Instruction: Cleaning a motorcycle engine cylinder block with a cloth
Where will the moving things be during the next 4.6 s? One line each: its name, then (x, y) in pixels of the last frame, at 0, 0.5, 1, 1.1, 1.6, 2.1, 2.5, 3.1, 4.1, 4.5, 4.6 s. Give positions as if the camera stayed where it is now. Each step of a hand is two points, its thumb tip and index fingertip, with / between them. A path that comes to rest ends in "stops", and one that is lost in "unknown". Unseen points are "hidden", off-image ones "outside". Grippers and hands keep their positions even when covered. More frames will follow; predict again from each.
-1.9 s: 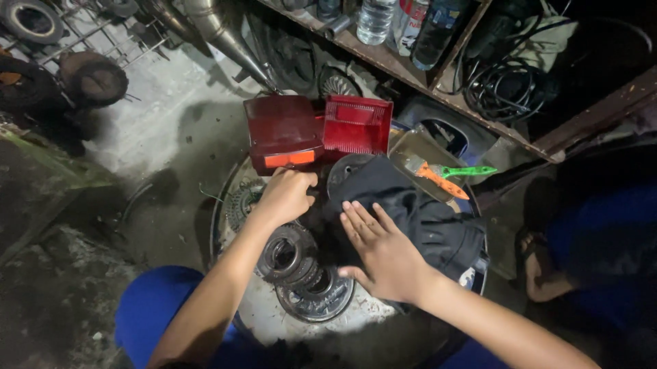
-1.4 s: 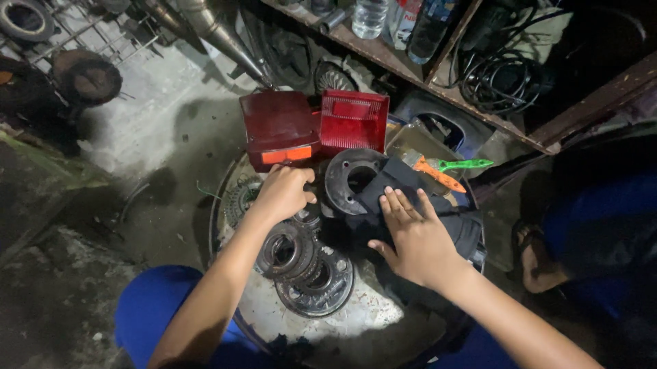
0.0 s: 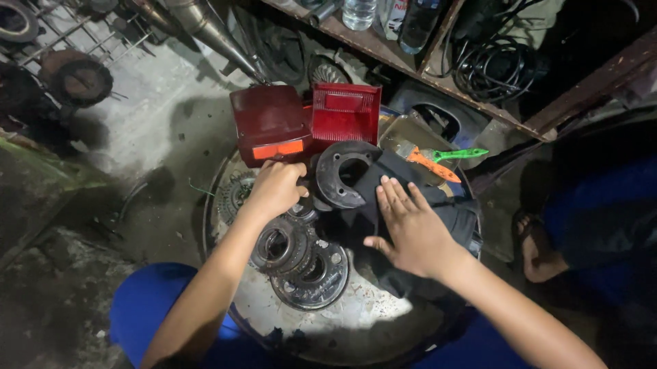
black cloth: (413, 220) (405, 206) (396, 205) (395, 204) (402, 206) (404, 227) (398, 227) (393, 211) (397, 230) (395, 212) (396, 208)
right hand: (363, 245)/(381, 191) (331, 269)/(344, 206) (306, 228)/(312, 176) (306, 227)/(313, 176) (340, 261)/(351, 204) (359, 227)/(380, 178) (349, 197)/(370, 153) (314, 221)/(322, 173) (347, 185)/(364, 152) (323, 200)/(333, 159) (314, 218)/(319, 175)

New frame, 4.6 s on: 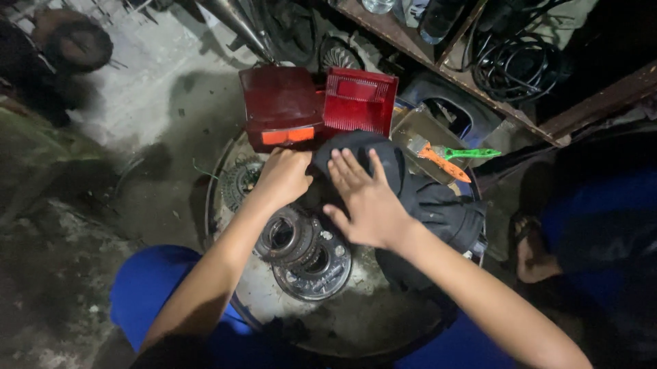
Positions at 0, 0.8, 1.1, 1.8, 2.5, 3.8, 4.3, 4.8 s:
black cloth: (408, 205) (400, 222) (400, 221) (402, 217) (405, 215) (407, 224) (409, 217) (405, 201)
right hand: (323, 210)/(330, 165) (358, 186)/(374, 150) (346, 185)/(362, 141) (342, 187)/(359, 146) (331, 205)/(340, 154) (362, 211)/(382, 162) (333, 202)/(351, 149) (326, 247)/(333, 182)

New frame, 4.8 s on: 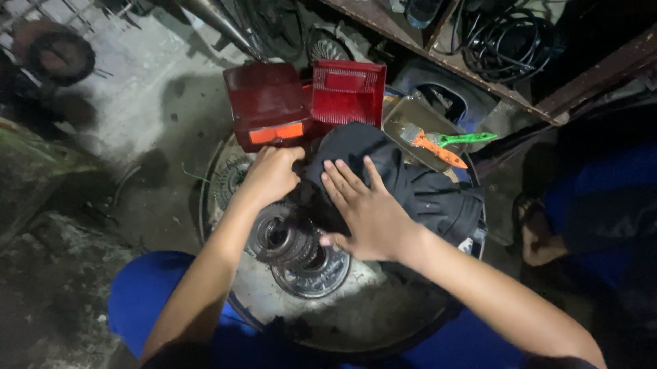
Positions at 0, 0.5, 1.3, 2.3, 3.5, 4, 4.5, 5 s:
black cloth: (398, 193) (410, 192) (403, 214) (404, 189) (401, 192) (398, 194) (394, 189) (390, 187)
right hand: (320, 244)/(324, 177) (364, 256)/(359, 197) (342, 181)/(355, 136) (346, 262)/(349, 198) (333, 246)/(332, 192) (331, 248)/(329, 192) (306, 233)/(321, 187) (300, 216)/(319, 190)

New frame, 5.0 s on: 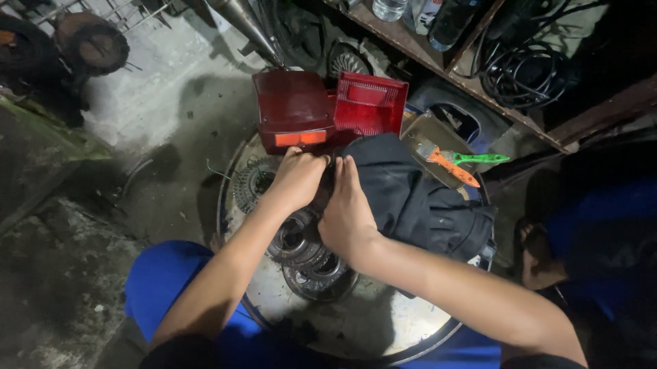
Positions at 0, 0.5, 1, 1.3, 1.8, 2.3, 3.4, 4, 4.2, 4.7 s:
black cloth: (411, 197) (409, 194) (409, 193) (409, 195) (396, 218) (397, 219) (403, 217) (405, 216) (402, 216) (419, 209)
left hand: (312, 173)/(323, 165) (321, 175)/(325, 170) (330, 169)/(322, 172) (333, 175)/(321, 176) (319, 179)/(322, 166) (319, 178)/(317, 168) (321, 178)/(321, 169) (316, 178)/(320, 165) (316, 179)/(321, 168) (312, 174)/(324, 165)
right hand: (321, 219)/(340, 194) (321, 184)/(334, 170) (319, 181)/(334, 167) (324, 168)/(337, 160) (353, 142)/(359, 145) (333, 153)/(337, 151) (345, 157)/(350, 146) (366, 163)/(384, 128) (354, 168)/(368, 137) (340, 213)/(357, 169)

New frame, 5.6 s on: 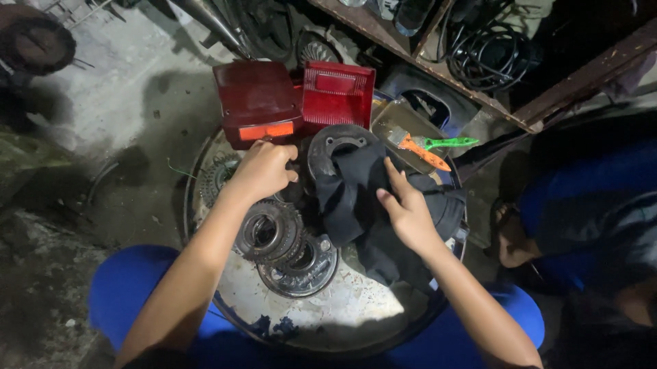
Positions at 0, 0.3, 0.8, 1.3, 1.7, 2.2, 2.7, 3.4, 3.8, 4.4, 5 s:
left hand: (292, 178)/(295, 163) (293, 178)/(296, 163) (297, 182)/(295, 167) (304, 188)/(299, 175) (306, 192)/(299, 177) (309, 193)/(299, 180) stops
right hand: (382, 192)/(386, 159) (375, 207)/(383, 166) (358, 215)/(386, 165) (355, 218)/(382, 170) (350, 224)/(375, 177) (364, 201)/(391, 157) (363, 207)/(381, 166) (354, 207)/(380, 164) (377, 192)/(394, 157) (383, 169)/(383, 166) (382, 167)/(385, 165)

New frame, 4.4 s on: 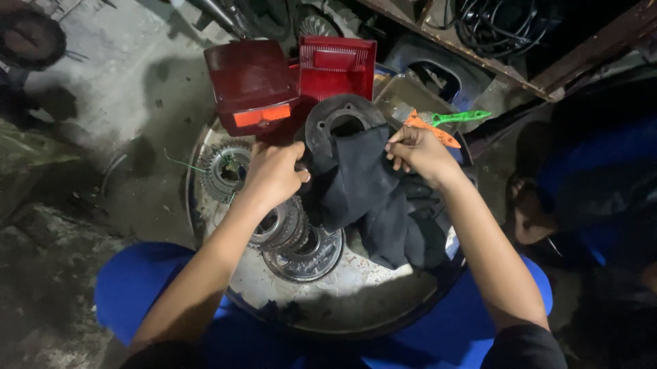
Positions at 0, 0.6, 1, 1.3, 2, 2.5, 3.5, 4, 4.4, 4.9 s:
left hand: (308, 179)/(302, 164) (308, 180)/(298, 168) (306, 178)/(298, 166) (306, 179)/(300, 165) (305, 179)/(301, 165) (306, 177)/(302, 163) (297, 174)/(300, 149) stops
right hand: (388, 148)/(388, 145) (386, 146)/(390, 144) (391, 145)/(394, 154) (389, 147)/(396, 161) (390, 145)/(399, 159) (388, 146)/(401, 161) (392, 148)/(400, 160) (391, 127)/(397, 136) (404, 119)/(399, 118) (417, 119)/(400, 117)

